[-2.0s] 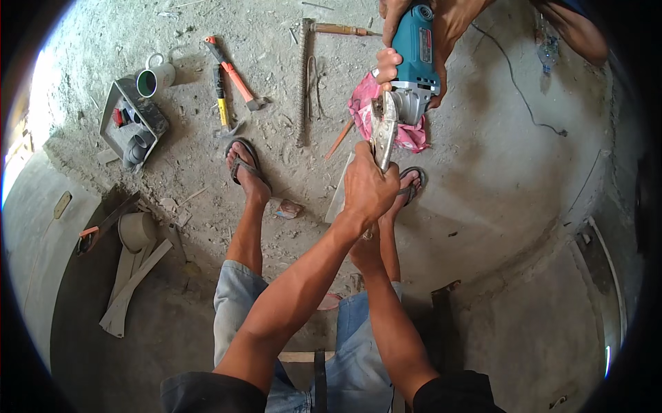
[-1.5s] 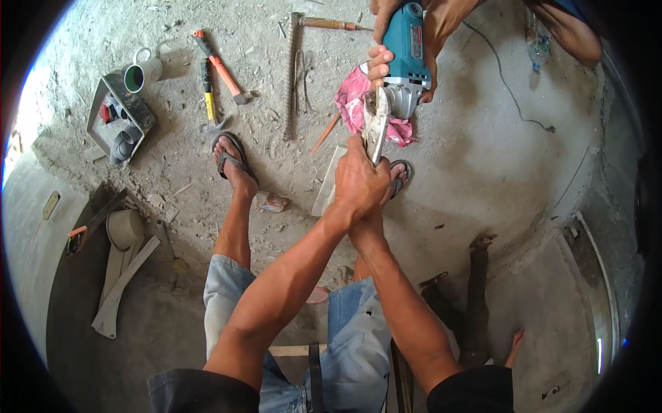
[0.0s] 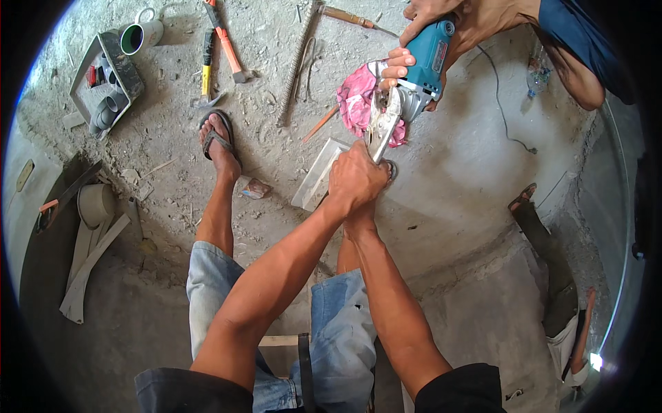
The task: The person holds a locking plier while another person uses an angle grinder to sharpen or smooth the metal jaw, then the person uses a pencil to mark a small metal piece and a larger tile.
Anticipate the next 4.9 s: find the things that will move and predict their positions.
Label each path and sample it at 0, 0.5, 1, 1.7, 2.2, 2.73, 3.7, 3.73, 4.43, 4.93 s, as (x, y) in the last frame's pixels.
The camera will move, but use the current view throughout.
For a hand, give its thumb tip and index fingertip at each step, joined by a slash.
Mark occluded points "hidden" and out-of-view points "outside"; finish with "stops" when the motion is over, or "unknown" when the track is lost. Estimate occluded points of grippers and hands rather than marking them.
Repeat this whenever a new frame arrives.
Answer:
silver locking pliers: (380, 139) (388, 136) (388, 138) (397, 139) (407, 147) (390, 148) (379, 140) (379, 141) (377, 149) (377, 150)
left hand: (380, 162)/(363, 157) (381, 163)/(368, 154) (391, 163)/(371, 160) (413, 161)/(383, 168) (435, 166)/(409, 170) (383, 174)/(364, 158) (370, 154)/(364, 150) (370, 154)/(365, 154) (364, 159)/(371, 173) (368, 159)/(376, 172)
right hand: (383, 172)/(352, 162) (354, 170)/(356, 166) (355, 175)/(354, 172) (367, 189)/(365, 185) (389, 204)/(395, 212) (351, 173)/(348, 166) (335, 171)/(340, 166) (335, 173)/(338, 170) (341, 192)/(337, 194) (338, 198)/(337, 205)

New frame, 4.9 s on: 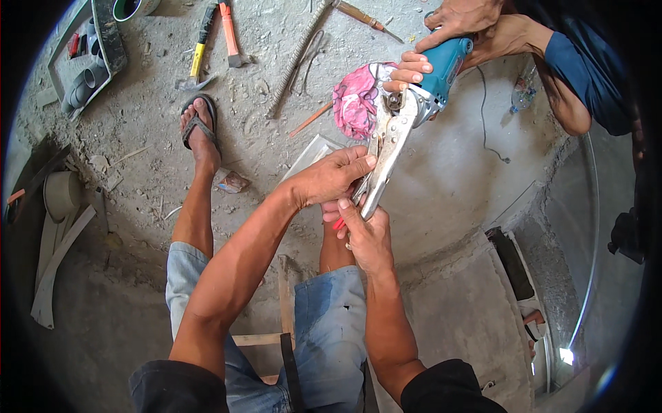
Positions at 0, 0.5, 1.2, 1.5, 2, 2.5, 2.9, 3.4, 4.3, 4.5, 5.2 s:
silver locking pliers: (384, 153) (382, 151) (382, 149) (337, 147) (267, 152) (270, 153) (271, 151) (270, 154) (288, 150) (288, 149) (294, 153)
left hand: (375, 161)/(379, 175) (371, 157)/(378, 166) (383, 158)/(376, 170) (357, 168)/(348, 166) (277, 143)/(273, 156) (281, 147)/(278, 160) (283, 148)/(279, 161) (284, 151)/(279, 163) (307, 164)/(293, 168) (308, 163)/(291, 170) (313, 172)/(299, 174)
right hand: (343, 199)/(337, 206) (340, 202)/(338, 209) (352, 207)/(347, 200) (331, 219)/(325, 213) (332, 239)/(349, 220) (335, 231)/(348, 220) (335, 229)/(342, 226) (337, 224)/(335, 222) (348, 231)/(332, 234) (349, 231)/(331, 235) (339, 239)/(330, 240)

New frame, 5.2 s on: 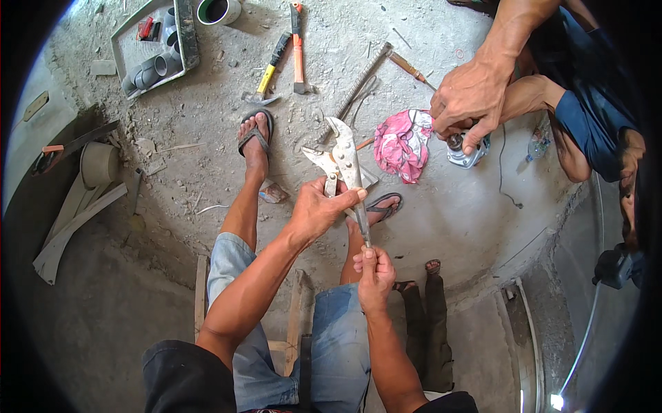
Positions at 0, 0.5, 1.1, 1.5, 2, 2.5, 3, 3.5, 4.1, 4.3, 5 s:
silver locking pliers: (348, 176) (351, 178) (347, 176) (340, 178) (353, 183) (360, 181) (346, 185) stops
left hand: (362, 193)/(349, 193) (364, 197)/(352, 197) (362, 192)/(350, 193) (356, 187)/(344, 191) (353, 194)/(357, 192) (351, 214)/(366, 186) (359, 197)/(368, 182) (363, 191)/(360, 202) (365, 194)/(362, 199) (361, 191)/(361, 193) (360, 190)/(360, 193)
right hand: (371, 249)/(362, 250) (378, 250)/(361, 258) (381, 249)/(360, 255) (368, 248)/(360, 246) (376, 249)/(368, 246) (381, 259)/(374, 255) (361, 261)/(357, 258) (349, 263)/(349, 257) (362, 259)/(348, 263) (353, 259)/(348, 260) (346, 263)/(348, 261)

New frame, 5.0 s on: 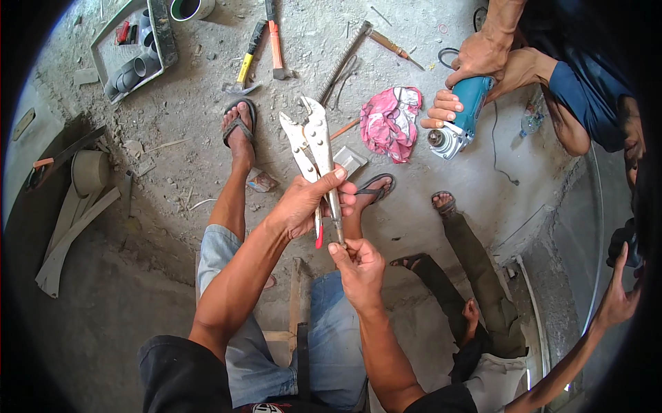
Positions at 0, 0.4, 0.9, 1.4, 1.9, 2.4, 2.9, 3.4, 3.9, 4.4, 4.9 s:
silver locking pliers: (322, 166) (318, 165) (311, 162) (314, 162) (316, 163) (336, 178) (364, 178) (370, 189) (424, 183) (425, 173) (424, 172)
left hand: (341, 171)/(343, 173) (340, 170)/(343, 173) (331, 163)/(334, 168) (336, 165)/(336, 169) (336, 169)/(339, 174) (356, 198)/(352, 196) (352, 203)/(345, 197) (385, 230)/(361, 195) (431, 224)/(413, 186) (428, 211)/(409, 173) (427, 207)/(408, 177)
right hand: (333, 247)/(336, 245) (338, 247)/(332, 246) (340, 243)/(329, 242) (332, 246)/(338, 240) (334, 240)/(336, 229) (336, 230)/(330, 228) (370, 233)/(363, 233) (357, 246)/(360, 238) (401, 240)/(402, 234) (398, 226)/(398, 223) (396, 225)/(396, 222)

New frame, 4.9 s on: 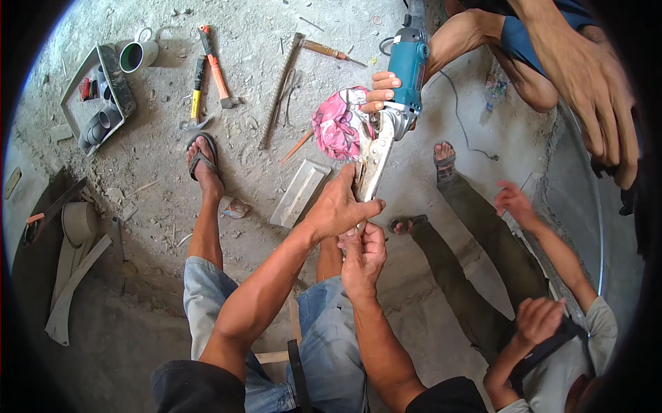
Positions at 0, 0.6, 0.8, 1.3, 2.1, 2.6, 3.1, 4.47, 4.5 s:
silver locking pliers: (370, 169) (370, 165) (368, 163) (364, 160) (358, 160) (360, 163) (354, 166) (365, 178) (364, 178)
left hand: (379, 204)/(359, 178) (379, 196)/(361, 172) (377, 194)/(359, 169) (375, 186)/(360, 166) (372, 184)/(350, 169) (383, 184)/(348, 175) (371, 187)/(341, 174) (378, 205)/(350, 185) (378, 205)/(351, 185)
right hand: (350, 229)/(353, 226) (354, 221)/(355, 220) (351, 220)/(354, 217) (345, 217)/(350, 212) (340, 224)/(339, 229) (353, 230)/(348, 231) (339, 232)/(335, 230) (349, 244)/(341, 251) (349, 244)/(341, 250)

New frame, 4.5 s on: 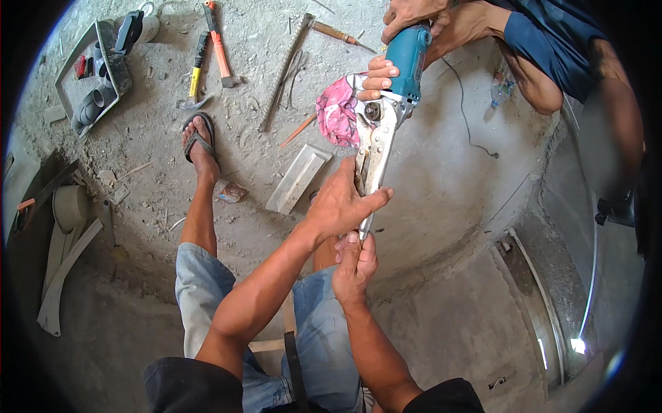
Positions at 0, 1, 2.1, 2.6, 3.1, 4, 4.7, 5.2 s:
silver locking pliers: (373, 165) (368, 162) (365, 161) (366, 159) (366, 154) (358, 149) stops
left hand: (386, 194)/(358, 172) (375, 186)/(356, 169) (374, 180)/(353, 167) (375, 179)/(352, 168) (375, 173)/(351, 163) (371, 163)/(345, 157) (370, 164)/(344, 157) (366, 166)/(343, 158)
right hand: (354, 234)/(345, 240) (341, 229)/(346, 228) (337, 238)/(336, 238) (339, 233)/(335, 234) (343, 231)/(335, 231) (332, 227)/(326, 230) (326, 222)/(321, 227) (324, 224)/(324, 227)

